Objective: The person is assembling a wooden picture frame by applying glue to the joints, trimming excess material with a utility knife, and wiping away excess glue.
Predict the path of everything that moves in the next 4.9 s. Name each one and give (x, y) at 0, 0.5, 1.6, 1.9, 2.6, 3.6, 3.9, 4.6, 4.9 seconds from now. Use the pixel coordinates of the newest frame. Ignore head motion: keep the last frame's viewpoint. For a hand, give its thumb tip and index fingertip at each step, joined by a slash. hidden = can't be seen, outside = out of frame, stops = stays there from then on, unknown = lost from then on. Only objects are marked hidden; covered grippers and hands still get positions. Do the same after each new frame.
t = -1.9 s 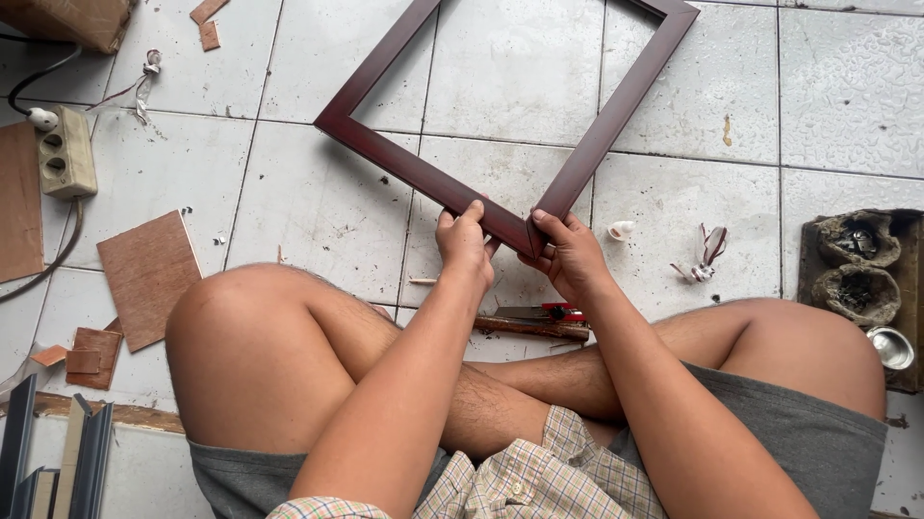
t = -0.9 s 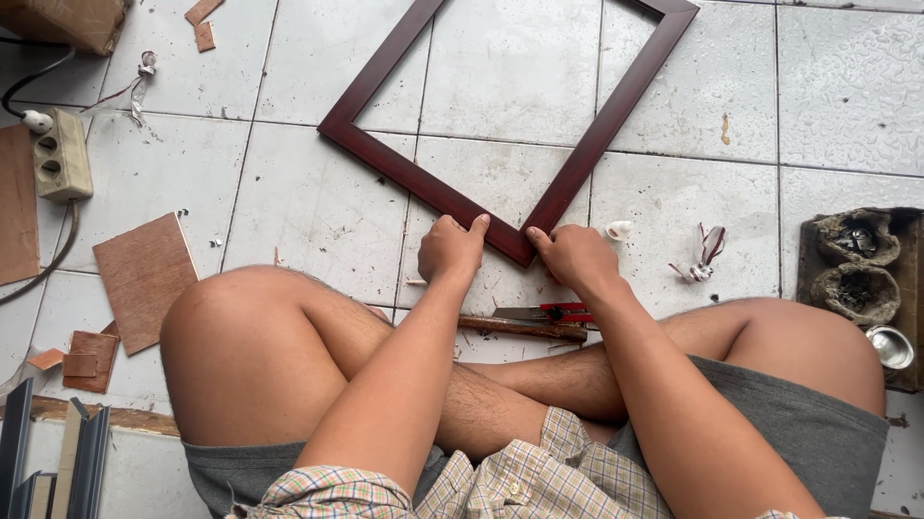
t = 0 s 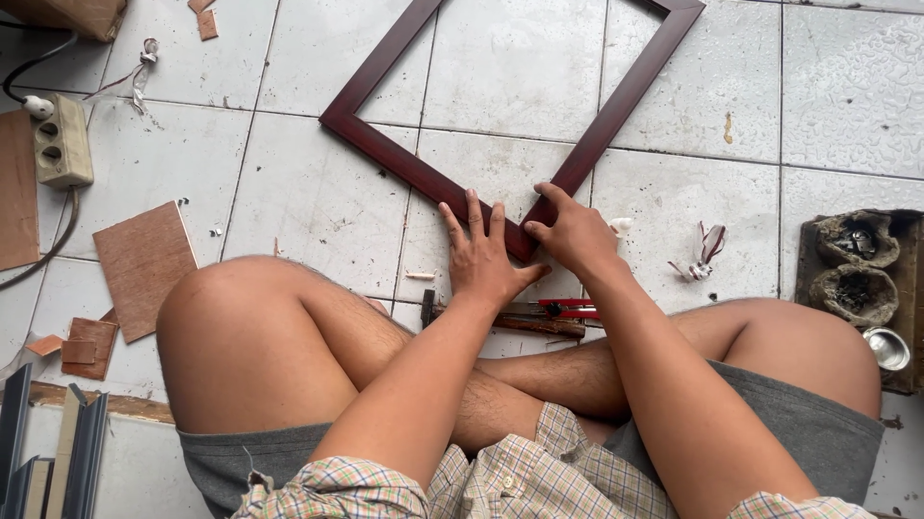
dark red wooden picture frame: (513, 89) (517, 88) (528, 84) (531, 86) (538, 87) (537, 88) (537, 89) (535, 75) (549, 69)
small white glue bottle: (621, 226) (621, 226) (646, 209) (560, 174) (528, 208) (527, 211) (531, 196) (655, 196) (668, 224)
right hand: (534, 226)/(543, 191) (531, 228)/(540, 193) (638, 213)/(643, 207) (562, 182)/(550, 166) (533, 192)/(523, 200) (528, 193)/(529, 198) (536, 183)/(524, 186) (641, 206)/(659, 197) (655, 235)/(671, 222)

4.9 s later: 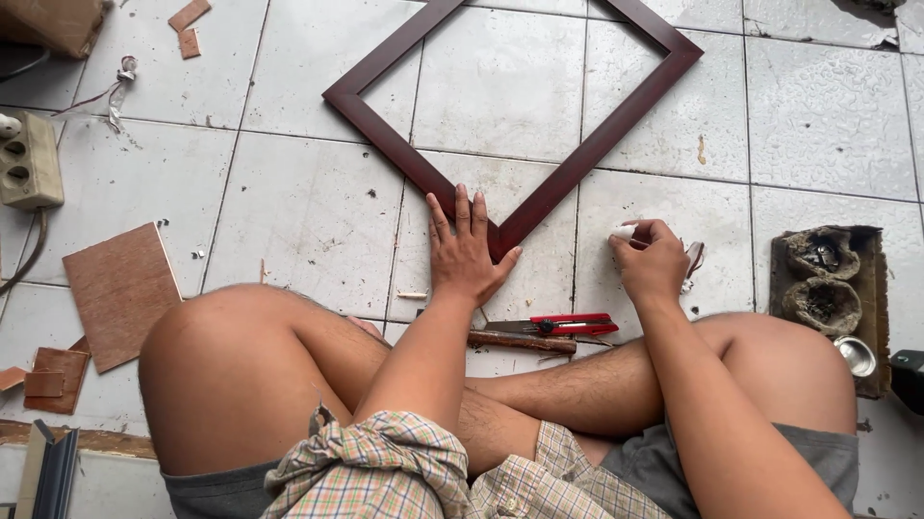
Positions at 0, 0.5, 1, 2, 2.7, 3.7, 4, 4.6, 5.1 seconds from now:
dark red wooden picture frame: (510, 89) (509, 78) (512, 81) (497, 75) (494, 74) (433, 73) (424, 90) (346, 116) (299, 101)
small white glue bottle: (625, 234) (625, 235) (621, 235) (602, 236) stops
left hand: (520, 251)/(478, 197) (513, 245)/(473, 189) (521, 259)/(477, 192) (456, 242)/(461, 183) (477, 226)/(475, 192) (493, 203)/(493, 155) (461, 203)/(455, 170) (468, 239)/(445, 194) (347, 243)/(356, 202)
right hand: (614, 244)/(628, 231) (612, 247)/(628, 234) (614, 252)/(634, 224) (513, 209)/(500, 197) (511, 201)/(504, 186) (542, 240)/(531, 232) (535, 246)/(525, 238) (523, 247)/(514, 239) (499, 143)/(490, 132)

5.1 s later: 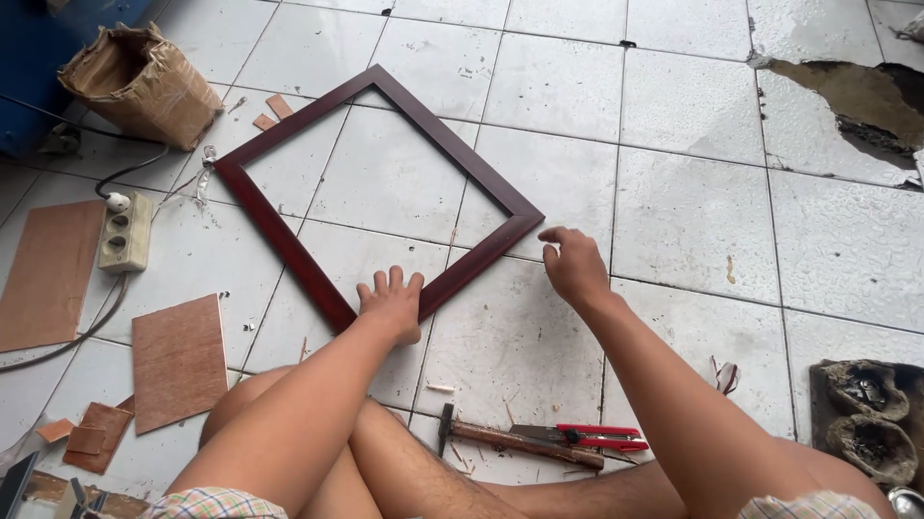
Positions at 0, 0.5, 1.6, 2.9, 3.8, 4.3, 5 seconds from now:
dark red wooden picture frame: (377, 196) (390, 185) (443, 226) (438, 230) stops
left hand: (398, 324)/(412, 286) (414, 301)/(434, 273) (533, 363)/(527, 335) (530, 364)/(524, 333) (536, 363)/(556, 330) stops
right hand: (551, 246)/(543, 235) (518, 235)/(527, 224) (570, 338)/(569, 363) (552, 340)/(566, 372) (568, 351)/(556, 378) stops

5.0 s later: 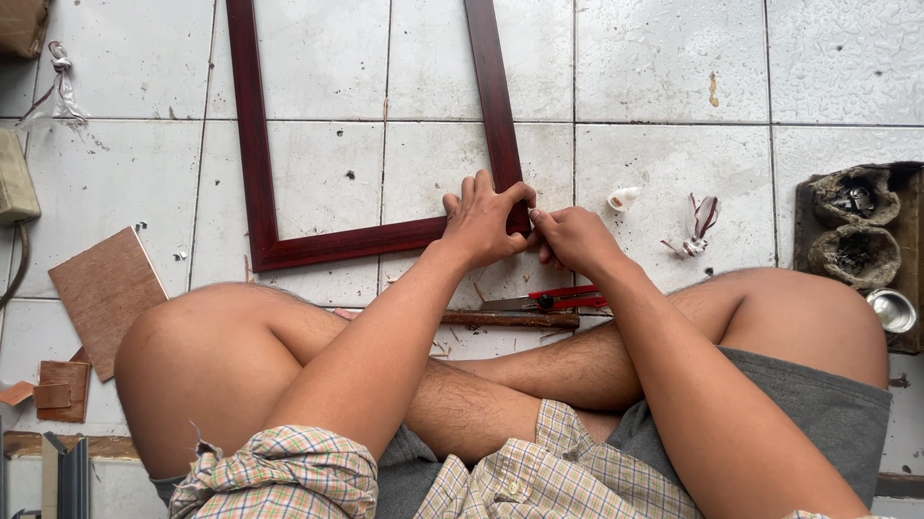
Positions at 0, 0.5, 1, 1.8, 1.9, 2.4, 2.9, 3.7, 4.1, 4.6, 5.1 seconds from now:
small white glue bottle: (622, 199) (622, 199) (622, 199) (578, 235) (577, 236) (574, 243) (558, 243) stops
right hand: (540, 219)/(536, 249) (539, 218)/(536, 246) (645, 227)/(664, 200) (572, 253)/(576, 233) (571, 254)/(576, 235) (570, 259)/(574, 241) (566, 261)/(570, 246) (567, 260)/(571, 247) (565, 257)/(569, 248) stops

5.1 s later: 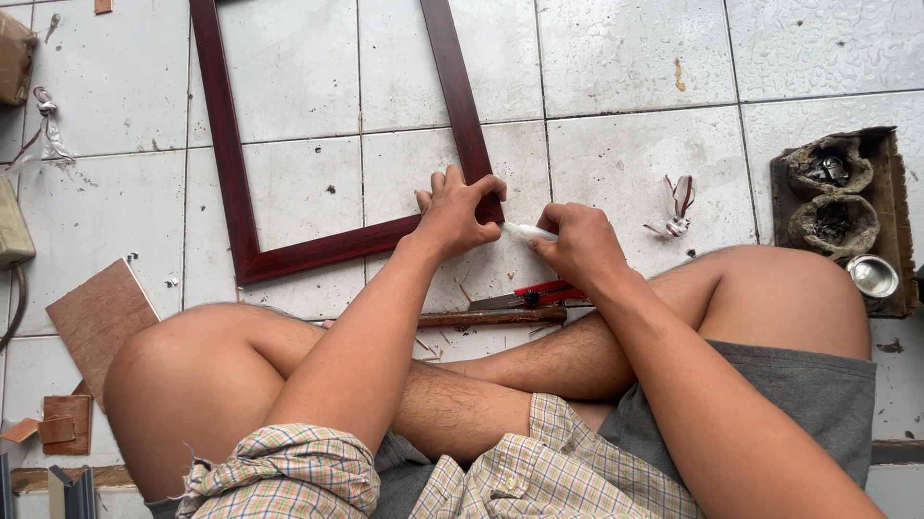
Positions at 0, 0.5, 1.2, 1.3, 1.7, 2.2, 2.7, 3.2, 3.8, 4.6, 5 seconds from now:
small white glue bottle: (533, 232) (533, 232) (533, 232) (533, 232) (555, 214) (575, 194) stops
left hand: (490, 227)/(500, 198) (491, 226)/(498, 198) (491, 226)/(498, 198) (491, 226)/(498, 198) (491, 226)/(498, 197) (491, 224)/(500, 196) (491, 229)/(499, 199) (491, 226)/(501, 200) (492, 226)/(498, 199) (514, 224)/(495, 197) (514, 221)/(495, 198)
right hand: (537, 243)/(544, 235) (535, 242)/(542, 235) (538, 241)/(543, 234) (539, 242)/(542, 234) (555, 226)/(558, 208) (595, 201)/(623, 172) (500, 225)/(518, 206) (519, 248)/(508, 230) (538, 213)/(544, 260) (538, 214)/(540, 253) (540, 214)/(539, 249)

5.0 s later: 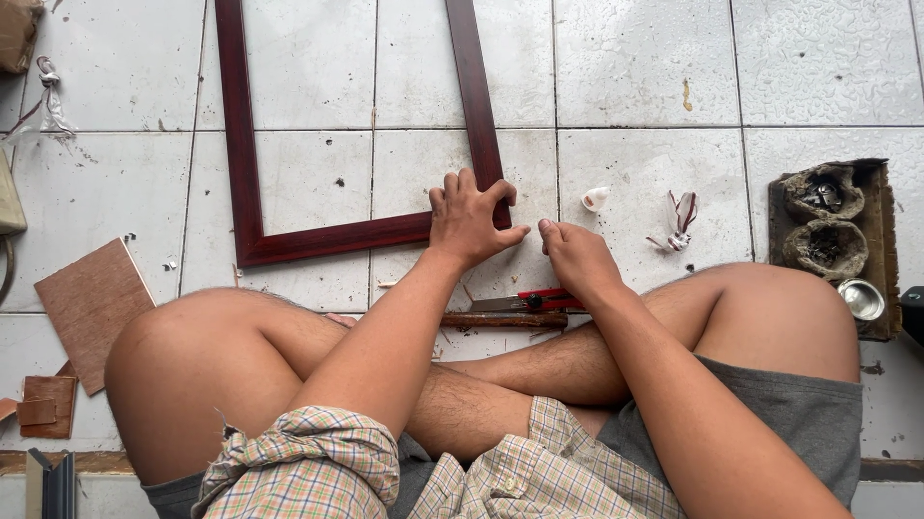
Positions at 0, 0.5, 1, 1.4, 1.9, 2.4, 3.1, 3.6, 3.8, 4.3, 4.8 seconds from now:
dark red wooden picture frame: (361, 110) (368, 112) (362, 121) (353, 113) (421, 88) (496, 87) (490, 86) (492, 86) (492, 79) (512, 78) (512, 80)
small white glue bottle: (595, 199) (595, 199) (595, 199) (595, 199) (595, 199) (595, 199) (595, 199) (595, 199) (595, 199) (611, 207) (499, 176)
left hand: (522, 227)/(504, 203) (505, 185)/(501, 170) (494, 246)/(457, 209) (496, 252)/(458, 219) (494, 268)/(466, 217) (465, 143)/(460, 175) (511, 268)/(461, 187) (513, 254)/(461, 186) (511, 252)/(463, 182) (507, 256)/(467, 178) (503, 256)/(465, 177)
right hand: (550, 223)/(545, 257) (550, 216)/(548, 257) (505, 206)/(516, 234) (496, 210)/(513, 233) (510, 230)/(512, 265) (521, 228)/(524, 262) (496, 216)/(502, 210) (497, 216)/(503, 211) (524, 209)/(525, 207) (605, 209)/(616, 203) (513, 185)/(498, 170)

